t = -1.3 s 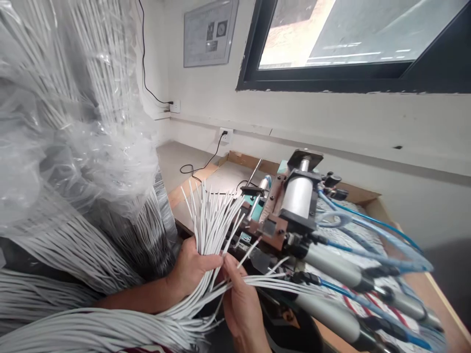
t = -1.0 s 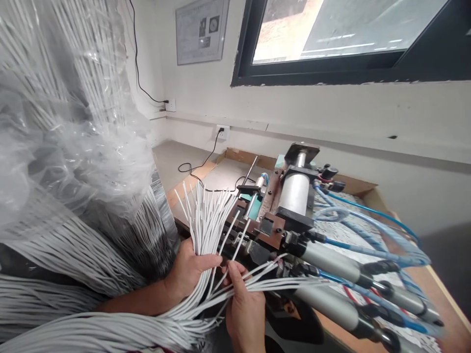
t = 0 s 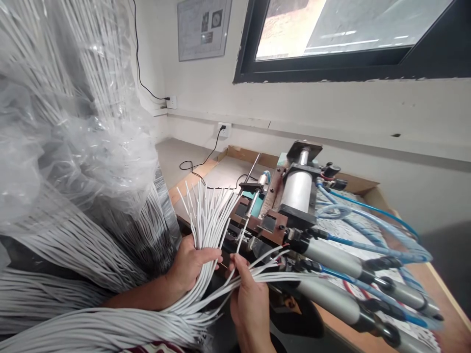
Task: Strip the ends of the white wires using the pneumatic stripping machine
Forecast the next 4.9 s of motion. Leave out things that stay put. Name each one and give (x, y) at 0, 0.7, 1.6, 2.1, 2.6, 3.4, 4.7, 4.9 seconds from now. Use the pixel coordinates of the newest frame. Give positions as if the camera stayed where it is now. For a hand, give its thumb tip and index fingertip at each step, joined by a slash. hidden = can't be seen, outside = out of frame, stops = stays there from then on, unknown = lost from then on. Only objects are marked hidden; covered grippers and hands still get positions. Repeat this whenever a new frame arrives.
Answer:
large bundle of white wires: (208, 245) (205, 237) (206, 255) stops
small bunch of stripped white wires: (258, 275) (256, 276) (257, 286) (258, 287) (249, 273) (251, 268) (256, 281) (256, 280)
left hand: (222, 251)/(218, 245) (219, 238)/(216, 231) (220, 265)/(217, 258) (219, 265)/(215, 254) unknown
right hand: (236, 254)/(235, 259) (234, 255)/(230, 258) (231, 264)/(227, 262) (230, 268)/(226, 267) (224, 260)/(219, 260) (226, 253)/(224, 254) (232, 267)/(231, 270) (232, 263)/(231, 265)

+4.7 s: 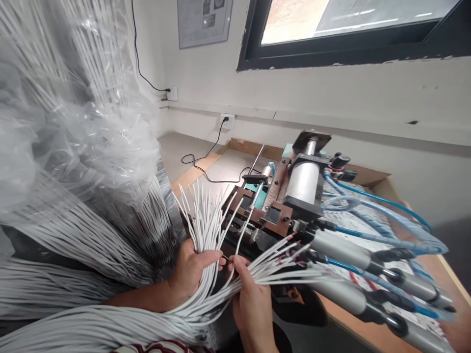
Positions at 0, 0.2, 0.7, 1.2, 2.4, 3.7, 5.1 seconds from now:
large bundle of white wires: (207, 247) (207, 247) (210, 248) (206, 242) (211, 235) (217, 233) (209, 229)
small bunch of stripped white wires: (260, 272) (260, 270) (261, 274) (262, 273) (252, 264) (259, 266) (263, 266)
left hand: (221, 252)/(218, 250) (222, 254)/(218, 248) (226, 259)/(227, 255) (221, 247)/(218, 243) (226, 239)/(223, 228) (235, 239)/(230, 228) (225, 234)/(221, 226)
right hand: (236, 258)/(234, 261) (236, 254)/(235, 256) (233, 258)/(232, 257) (235, 257)/(231, 265) (223, 253)/(222, 251) (227, 250)/(225, 251) (236, 250)/(234, 251)

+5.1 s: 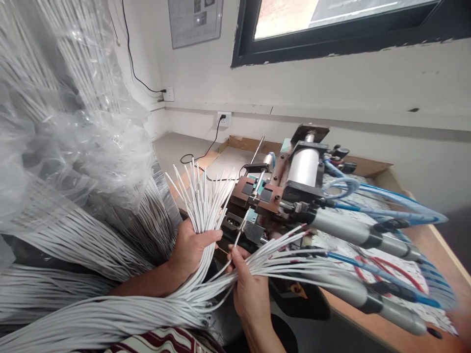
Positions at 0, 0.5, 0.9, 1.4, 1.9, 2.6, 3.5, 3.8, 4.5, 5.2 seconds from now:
large bundle of white wires: (207, 228) (202, 235) (208, 237) (204, 221) (205, 205) (219, 199) (214, 206) (218, 201) (224, 196) (222, 213)
small bunch of stripped white wires: hidden hidden hidden (225, 250) (229, 249) (239, 242) (247, 262) (249, 257) stops
left hand: (222, 233)/(218, 225) (218, 242)/(215, 234) (225, 244)/(220, 233) (219, 223)/(214, 219) (221, 203)/(216, 202) (239, 197)/(232, 195) (234, 204)/(228, 201) (239, 196)/(232, 193) (245, 191)/(237, 186) (238, 211)/(234, 210)
right hand: (235, 249)/(233, 250) (219, 283)/(222, 289) (212, 260)/(209, 261) (225, 249)/(219, 248) (229, 250)/(222, 256) (241, 243)/(236, 258) (238, 243)/(234, 249) (239, 237)/(234, 242) (242, 237)/(238, 244) (235, 241)/(227, 237)

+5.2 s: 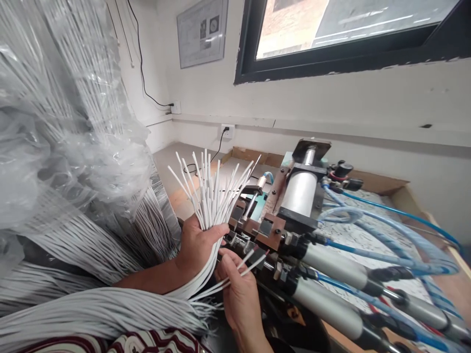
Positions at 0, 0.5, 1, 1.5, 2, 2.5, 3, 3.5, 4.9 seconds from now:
large bundle of white wires: (213, 226) (201, 245) (207, 230) (207, 230) (205, 261) (199, 264) (196, 267) (197, 264) (199, 255)
small bunch of stripped white wires: (239, 272) (226, 284) (237, 278) (234, 272) (229, 279) (233, 292) (231, 277) (237, 281) (244, 281)
left hand: (227, 225)/(225, 224) (215, 249)/(212, 243) (220, 231)/(216, 228) (221, 231)/(218, 226) (220, 271)/(217, 252) (213, 272)/(209, 260) (210, 275)/(209, 263) (208, 268)/(208, 264) (211, 260)/(210, 254)
right hand: (225, 254)/(220, 250) (217, 259)/(213, 261) (232, 254)/(231, 256) (230, 248)/(230, 255) (227, 256)/(222, 257) (222, 265)/(221, 272) (220, 264)/(216, 262) (221, 264)/(218, 262) (226, 261)/(226, 261)

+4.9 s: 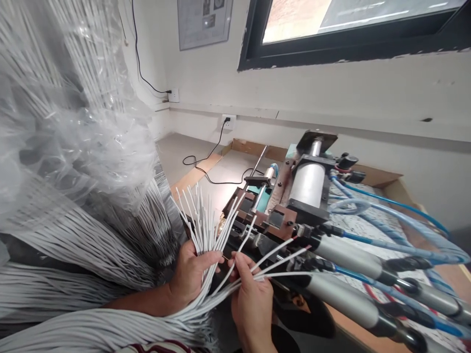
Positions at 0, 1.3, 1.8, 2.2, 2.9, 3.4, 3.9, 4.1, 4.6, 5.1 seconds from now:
large bundle of white wires: (208, 249) (213, 240) (210, 243) (213, 237) (210, 254) (209, 255) (204, 252) (204, 254) (199, 248) (195, 229)
small bunch of stripped white wires: (256, 275) (257, 260) (260, 269) (263, 262) (260, 285) (258, 279) (252, 301) (248, 300) (254, 306) (266, 272)
left hand: (221, 254)/(219, 248) (231, 247)/(228, 238) (226, 248)/(223, 243) (228, 241)/(224, 240) (224, 260)/(221, 260) (224, 260)/(219, 260) (226, 260)/(224, 257) (228, 267)/(222, 263) (223, 255)/(217, 250) (218, 231)/(215, 228)
right hand: (237, 254)/(235, 255) (237, 239)/(235, 239) (238, 249)/(237, 253) (239, 242)/(240, 245) (232, 266)/(228, 269) (233, 262)/(230, 265) (227, 287)/(220, 292) (223, 289)/(215, 295) (226, 291)/(226, 289) (239, 250)/(239, 251)

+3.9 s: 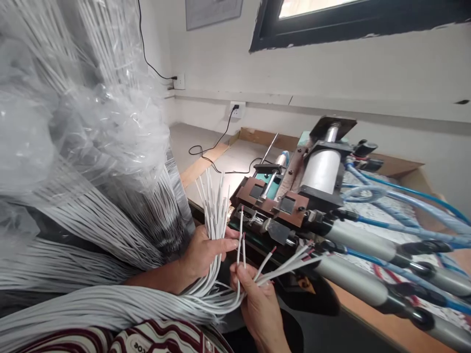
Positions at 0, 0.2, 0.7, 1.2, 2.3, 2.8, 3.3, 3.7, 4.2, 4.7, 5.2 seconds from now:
large bundle of white wires: (216, 233) (217, 235) (211, 229) (208, 211) (205, 233) (197, 230) (205, 245) (197, 246) (200, 248) (202, 257) (206, 258)
small bunch of stripped white wires: (263, 278) (259, 278) (265, 283) (278, 252) (263, 297) (256, 310) (256, 306) (255, 314) (263, 342) outside (263, 350)
left hand: (239, 241)/(236, 238) (241, 247)/(234, 244) (236, 236)/(229, 231) (231, 213)/(227, 211) (229, 239)/(225, 235) (219, 236)/(213, 232) (229, 258)/(219, 247) (224, 257)/(213, 256) (226, 261)/(216, 254) (228, 271)/(219, 263) (231, 273)/(222, 265)
right hand: (239, 266)/(231, 271) (235, 267)/(226, 273) (238, 270)/(237, 269) (251, 231)/(250, 234) (235, 281)/(231, 294) (227, 292)/(224, 306) (230, 293)/(225, 303) (229, 298)/(224, 311) (232, 314)/(227, 314) (227, 326)/(224, 336) (224, 318)/(223, 333)

